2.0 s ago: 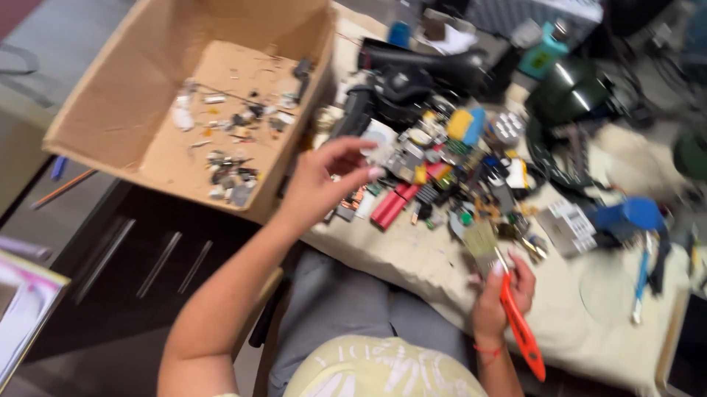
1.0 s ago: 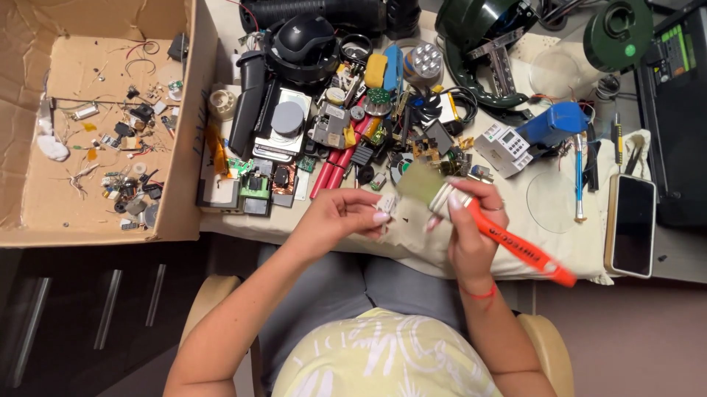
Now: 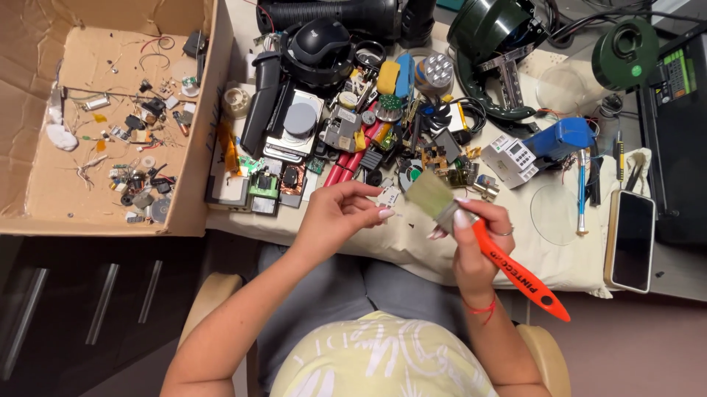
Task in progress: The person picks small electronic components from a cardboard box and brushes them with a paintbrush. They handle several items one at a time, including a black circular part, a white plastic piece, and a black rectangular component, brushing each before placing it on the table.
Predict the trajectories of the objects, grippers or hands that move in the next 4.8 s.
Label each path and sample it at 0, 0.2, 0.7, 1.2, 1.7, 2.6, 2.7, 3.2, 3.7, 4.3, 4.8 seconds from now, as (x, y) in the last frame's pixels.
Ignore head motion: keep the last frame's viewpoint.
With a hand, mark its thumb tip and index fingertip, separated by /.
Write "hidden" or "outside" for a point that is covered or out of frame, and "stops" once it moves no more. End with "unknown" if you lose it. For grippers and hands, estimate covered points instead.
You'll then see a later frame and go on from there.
orange-handled paintbrush: (482, 235) (464, 248) (461, 250) (467, 260) (481, 255) (484, 269) (491, 260) (489, 259) (506, 268) (510, 263) (529, 250)
small white and silver component: (389, 197) (386, 195) (387, 202) (389, 210) (389, 213) (390, 224) (393, 228) (396, 227) (411, 223) (430, 203) (440, 212)
left hand: (387, 215)/(381, 194) (387, 213)/(381, 184) (393, 225)/(388, 189) (390, 229)/(388, 181) (390, 241)/(389, 194) (389, 251)/(393, 210) (389, 254)/(394, 211) (395, 251)/(400, 208) (418, 230)/(431, 196) (423, 221)/(443, 173) (441, 224)/(451, 173)
right hand: (459, 217)/(461, 206) (434, 230)/(435, 217) (432, 224)/(435, 211) (446, 240)/(451, 225) (460, 242)/(459, 224) (452, 259)/(445, 244) (460, 242)/(456, 229) (468, 238)/(467, 225) (483, 248)/(488, 233) (472, 238)/(470, 226) (505, 227)/(501, 215)

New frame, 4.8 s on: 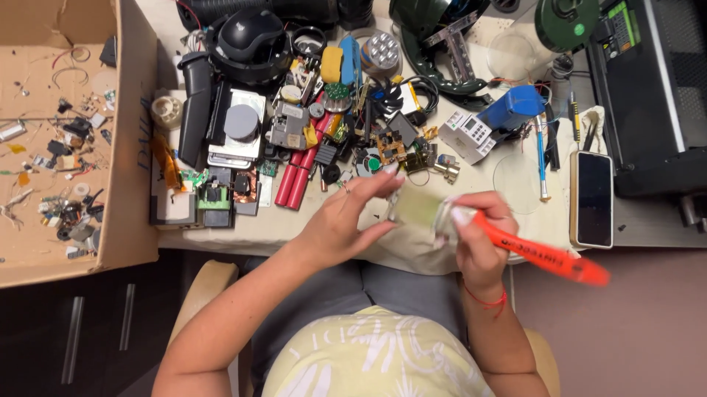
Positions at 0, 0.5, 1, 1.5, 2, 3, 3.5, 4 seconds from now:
orange-handled paintbrush: (488, 232) (490, 228) (478, 239) (481, 238) (468, 226) (445, 201) (434, 207) (417, 236)
small white and silver component: (393, 206) (390, 199) (382, 194) (383, 202) (376, 193) (363, 200) (347, 203) (336, 188)
left hand: (398, 218)/(397, 166) (393, 215)/(395, 166) (390, 204)/(373, 155) (385, 205)/(388, 178) (372, 210)/(378, 179) (367, 215)/(359, 154) (349, 226)/(346, 171) (322, 194)/(332, 171)
right hand: (463, 212)/(459, 199) (461, 211)/(457, 200) (451, 231)/(436, 229) (453, 213)/(447, 210) (434, 201)/(427, 196) (425, 174)/(418, 168) (422, 181)/(416, 169) (398, 210)/(391, 204)

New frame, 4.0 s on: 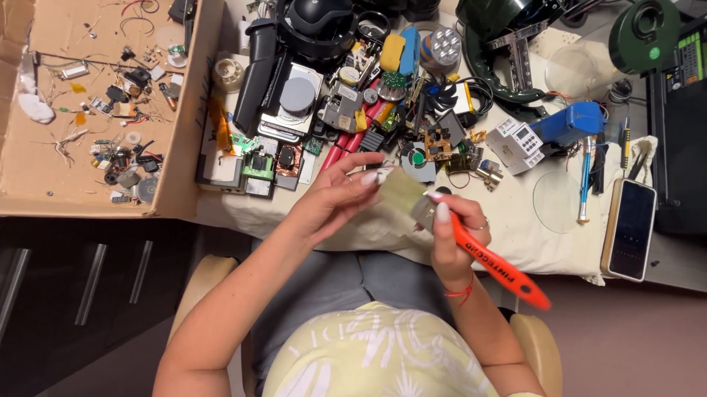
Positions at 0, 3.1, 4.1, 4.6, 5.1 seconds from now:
orange-handled paintbrush: (461, 235) (475, 229) (494, 251) (464, 270) (483, 270)
small white and silver component: (383, 175) (361, 190) (361, 190) hidden hidden
black rectangular component: (180, 10) outside (386, 152) (378, 169) (383, 178)
left hand: (372, 179)/(381, 158) outside (378, 177)/(383, 126) (372, 200)/(378, 145) (383, 212)/(385, 158)
right hand: (445, 206)/(438, 200) (469, 211)/(489, 204) (496, 234)/(485, 200) (430, 244)/(408, 226) (442, 235)/(422, 216)

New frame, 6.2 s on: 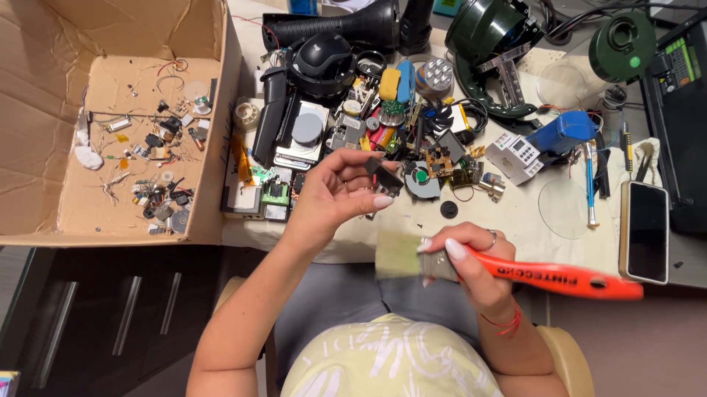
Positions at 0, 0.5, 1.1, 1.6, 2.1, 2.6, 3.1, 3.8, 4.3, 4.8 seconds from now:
orange-handled paintbrush: (492, 268) (461, 269) (456, 271) (479, 272) (476, 273) (495, 257) (484, 269) (512, 246) (511, 250) (498, 244)
black rectangular component: (386, 178) (385, 186) (386, 188) (376, 173) (382, 187) (379, 187) (383, 191) (395, 204) (399, 193) (406, 197)
left hand: (385, 204)/(377, 155) (392, 213)/(381, 171) (388, 210)/(382, 169) (382, 207)/(373, 155) (390, 210)/(392, 168) (367, 187)/(398, 168) (371, 187)/(404, 175) (397, 220)/(401, 192) (395, 204)/(398, 167) (407, 214)/(397, 162)
right hand: (453, 250)/(427, 252) (429, 237)/(432, 218) (413, 231)/(406, 222) (439, 235)/(441, 216) (423, 247)/(415, 237) (446, 239)/(439, 216) (432, 249)/(424, 233) (459, 221)/(450, 207) (494, 213)/(495, 194) (472, 202)/(473, 187)

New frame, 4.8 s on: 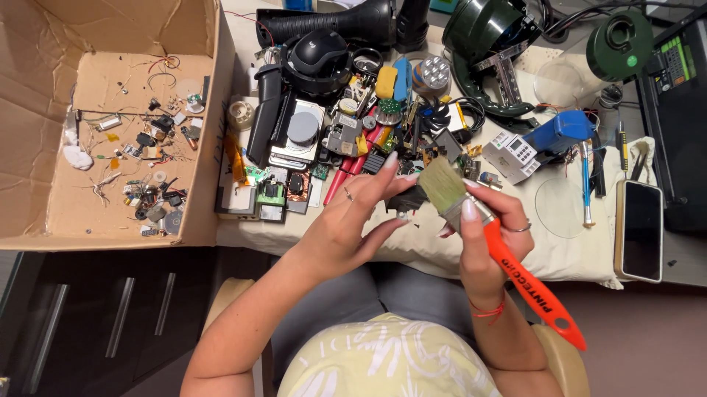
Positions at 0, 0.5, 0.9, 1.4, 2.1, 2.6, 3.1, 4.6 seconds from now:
orange-handled paintbrush: (497, 245) (483, 260) (491, 261) (487, 268) (502, 234) (505, 228) (491, 246) (496, 250)
black rectangular component: (405, 198) (389, 196) (385, 208) (384, 202) (386, 208) (391, 214) (392, 203) hidden
left hand: (406, 215)/(397, 162) (389, 207)/(381, 173) (381, 213)/(393, 181) (380, 192)/(390, 178) (386, 201)/(393, 187) (394, 211)/(400, 189) (400, 210)/(386, 162) (406, 218)/(410, 213)
right hand: (472, 203)/(473, 188) (447, 229)/(448, 212) (451, 230)/(447, 214) (431, 254)/(418, 241) (451, 211)/(443, 195) (487, 184)/(492, 172) (472, 202)/(473, 190) (493, 219)/(502, 213)

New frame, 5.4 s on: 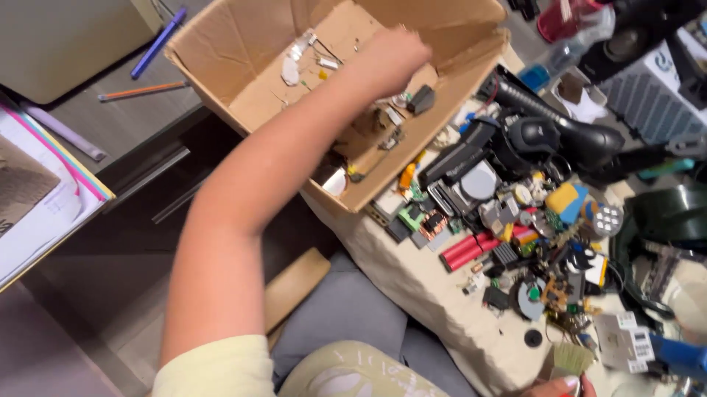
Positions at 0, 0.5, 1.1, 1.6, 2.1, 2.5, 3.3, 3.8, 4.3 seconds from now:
orange-handled paintbrush: hidden hidden (554, 391) outside outside outside outside outside outside
flat dark gray plate: (421, 99) (436, 102) (467, 50) (552, 289) (571, 369) (585, 375) (586, 365) (572, 342) (561, 330)
narrow black plastic piece: hidden hidden (453, 49) hidden hidden hidden (599, 356) stops
left hand: (401, 63)/(410, 68) (418, 107)/(430, 99) (452, 73)/(459, 46) (518, 280)/(553, 266) (547, 365)/(574, 351) (563, 369)/(575, 350) (570, 372)/(580, 355) (555, 346)/(559, 329) (534, 337)/(547, 314)

